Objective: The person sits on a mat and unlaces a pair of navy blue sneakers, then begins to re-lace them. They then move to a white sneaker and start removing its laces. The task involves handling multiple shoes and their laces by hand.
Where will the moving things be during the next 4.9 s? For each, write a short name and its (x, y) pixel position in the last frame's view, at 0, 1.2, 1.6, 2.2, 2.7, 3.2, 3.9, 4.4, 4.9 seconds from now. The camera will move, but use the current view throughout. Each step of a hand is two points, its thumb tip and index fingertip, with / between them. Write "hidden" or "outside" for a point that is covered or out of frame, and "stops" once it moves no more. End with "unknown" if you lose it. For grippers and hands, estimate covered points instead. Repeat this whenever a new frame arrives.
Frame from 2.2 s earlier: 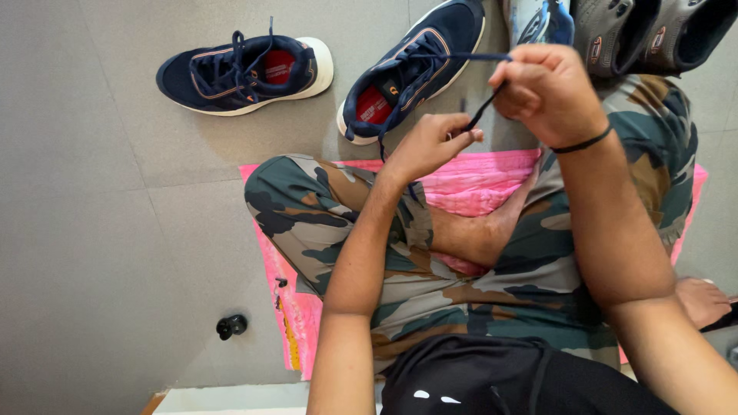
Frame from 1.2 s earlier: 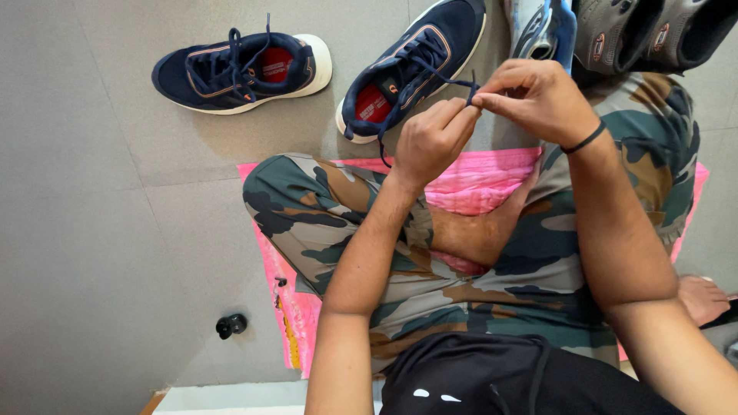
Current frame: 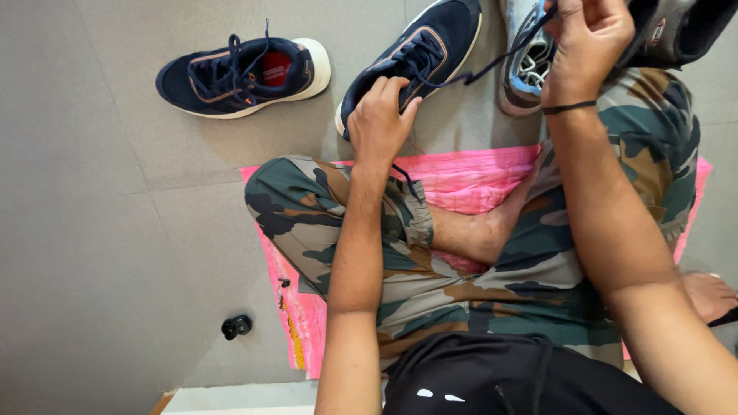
navy blue shoelace: (461, 78) (423, 71) (428, 75) (422, 72) (424, 68) (422, 69) (429, 73) (428, 74) (443, 77)
left hand: (418, 99)/(405, 84) (424, 103)/(417, 90) (425, 101)/(421, 86) (428, 101)/(422, 88) (429, 101)/(427, 86) (423, 100)/(417, 93) (424, 95)/(422, 94) (422, 100)/(419, 94) (419, 105)/(416, 96)
right hand: outside (432, 98)/(439, 95) (433, 92)/(434, 96) (433, 94)/(439, 91) (437, 88)/(433, 91) (435, 96)/(429, 76) (426, 86)/(423, 86) (432, 70)/(435, 70) outside/(550, 1)

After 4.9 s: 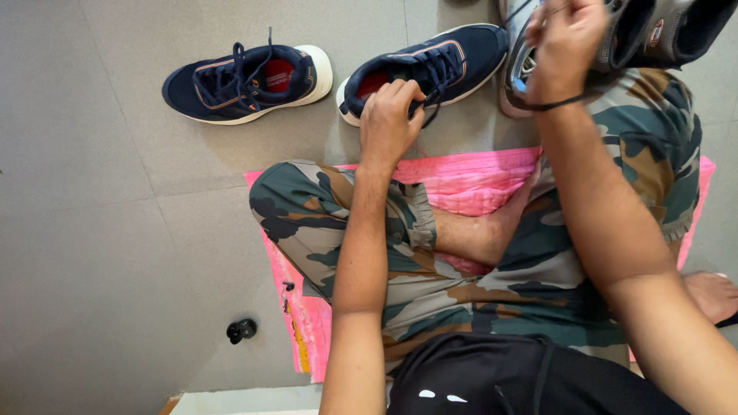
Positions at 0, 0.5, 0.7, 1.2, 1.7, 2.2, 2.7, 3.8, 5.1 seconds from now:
navy blue shoelace: (444, 81) (474, 67) (477, 69) (508, 81) (513, 69) (411, 124) (402, 124) (434, 42) (430, 59)
left hand: (421, 108)/(417, 99) (423, 109)/(416, 100) (424, 108)/(417, 99) (421, 105)/(414, 97) (426, 94)/(417, 85) (430, 92)/(417, 70) (421, 92)/(411, 81) (398, 95)/(381, 69) (391, 80)/(391, 72)
right hand: outside/(547, 5) outside outside/(699, 1) outside outside/(697, 43) (415, 211)/(409, 197) (452, 152)/(448, 142) (512, 41)/(510, 32) (410, 89)/(413, 85)

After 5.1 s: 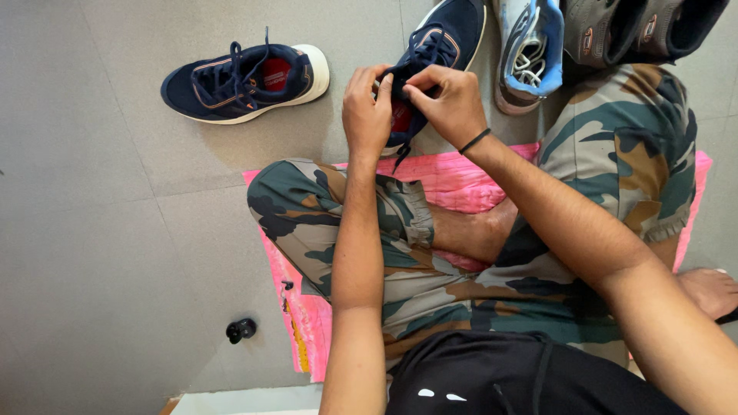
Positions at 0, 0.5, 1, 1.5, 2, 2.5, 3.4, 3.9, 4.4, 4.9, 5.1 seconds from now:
navy blue sneaker: (429, 63) (431, 63) (433, 65) (437, 65) (436, 67) (431, 63) (428, 75) (426, 68) (408, 64) stops
navy blue shoelace: (428, 55) (425, 60) (427, 59) (430, 58) (419, 64) (425, 54) (422, 54) (408, 49) (382, 59) (364, 79) (360, 80)
left hand: (389, 77)/(389, 69) (398, 85)/(398, 72) (402, 88)/(401, 75) (406, 89)/(404, 76) (403, 88)/(400, 78) (400, 73)/(398, 69) (384, 55)/(382, 56) (354, 39)/(357, 40) (302, 44)/(303, 40) (176, 106)/(182, 99) (159, 126)/(167, 118)
right hand: (408, 86)/(411, 81) (409, 83)/(410, 79) (411, 83)/(413, 82) (413, 82)/(413, 82) (412, 83)/(426, 73) (410, 80)/(414, 66) (408, 98)/(414, 81) (414, 99)/(413, 81) (418, 98)/(416, 92) stops

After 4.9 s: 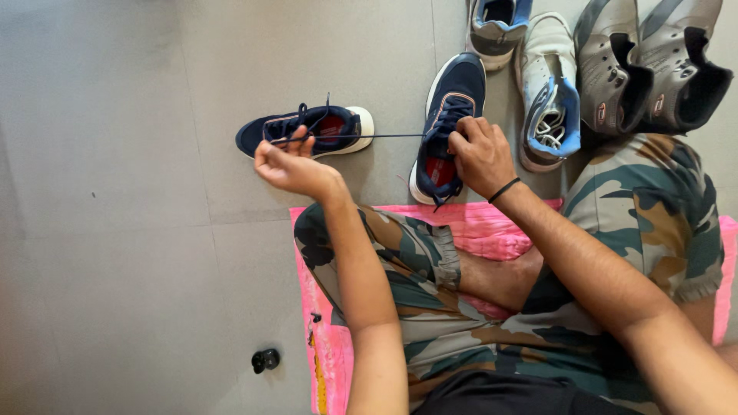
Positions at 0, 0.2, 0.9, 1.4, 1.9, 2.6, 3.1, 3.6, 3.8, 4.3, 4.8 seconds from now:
navy blue sneaker: (447, 129) (448, 128) (460, 131) (466, 135) (464, 138) (466, 139) (461, 136) stops
navy blue shoelace: (409, 135) (406, 135) (440, 135) (457, 136) (451, 147) (464, 151) (464, 144) (460, 142) stops
left hand: (261, 144)/(266, 140) (246, 158)/(251, 153) (381, 123)/(371, 108) (483, 188)/(469, 187) (392, 177)/(405, 181) (415, 198)/(419, 183) (477, 186)/(475, 176) (466, 168)/(464, 159) (468, 163)/(464, 154) (472, 161)/(468, 158) (477, 162)/(475, 152)
right hand: (458, 149)/(456, 147) (457, 149)/(455, 146) (481, 147)/(497, 142) (479, 160)/(490, 155) (483, 158)/(489, 151) (484, 158)/(491, 152) (484, 151)/(486, 145) (484, 151)/(482, 145) stops

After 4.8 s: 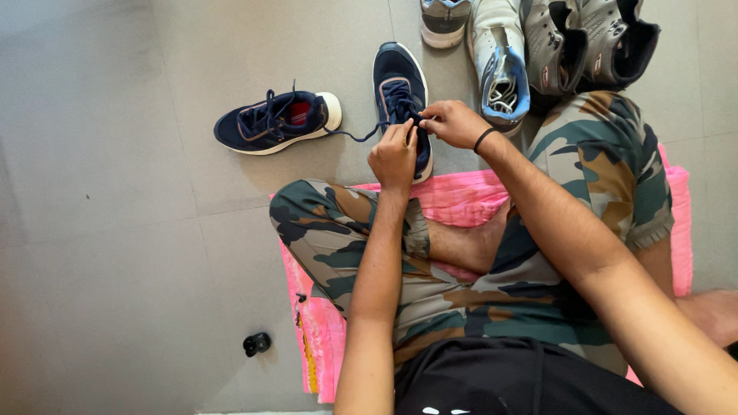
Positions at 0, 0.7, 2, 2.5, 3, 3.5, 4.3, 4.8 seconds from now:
navy blue shoelace: (397, 111) (396, 111) (396, 110) (395, 110) (395, 109) (396, 105) (419, 105) (430, 109)
left hand: (414, 129)/(412, 119) (417, 129)/(414, 125) (412, 125)/(411, 122) (413, 124)/(410, 122) (410, 124)/(408, 118) (413, 125)/(403, 107) stops
right hand: (422, 124)/(422, 117) (424, 124)/(423, 116) (422, 123)/(423, 115) (420, 127)/(422, 119) (420, 115)/(416, 115) (422, 110)/(422, 109) (485, 57)/(481, 64) (620, 15)/(598, 22)

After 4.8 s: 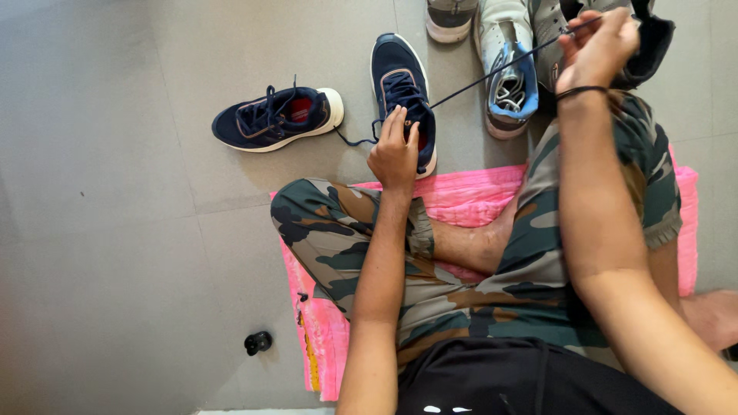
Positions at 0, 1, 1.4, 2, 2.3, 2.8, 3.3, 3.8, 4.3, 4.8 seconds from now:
navy blue sneaker: (404, 105) (403, 110) (403, 110) (416, 108) (415, 112) (415, 113) (416, 112) (411, 115) stops
navy blue shoelace: (432, 104) (407, 111) (401, 106) (409, 102) (407, 105) (407, 100) (415, 98) (405, 104) (396, 109) (398, 112)
left hand: (415, 122)/(402, 107) (382, 127)/(377, 127) (375, 125)/(378, 127) (369, 128)/(379, 127) (369, 112)/(375, 119) (400, 86)/(396, 69) (404, 117)/(406, 113) (387, 115)/(388, 135) (380, 114)/(383, 134) (376, 116)/(384, 131)
right hand: (629, 7)/(606, 15) (491, 51)/(499, 49) (431, 100)/(441, 112) (439, 75)/(433, 76) (428, 89)/(429, 75) (409, 107)/(404, 111) (437, 69)/(422, 84) (444, 62)/(458, 47) (398, 131)/(395, 104) (417, 115)/(414, 105)

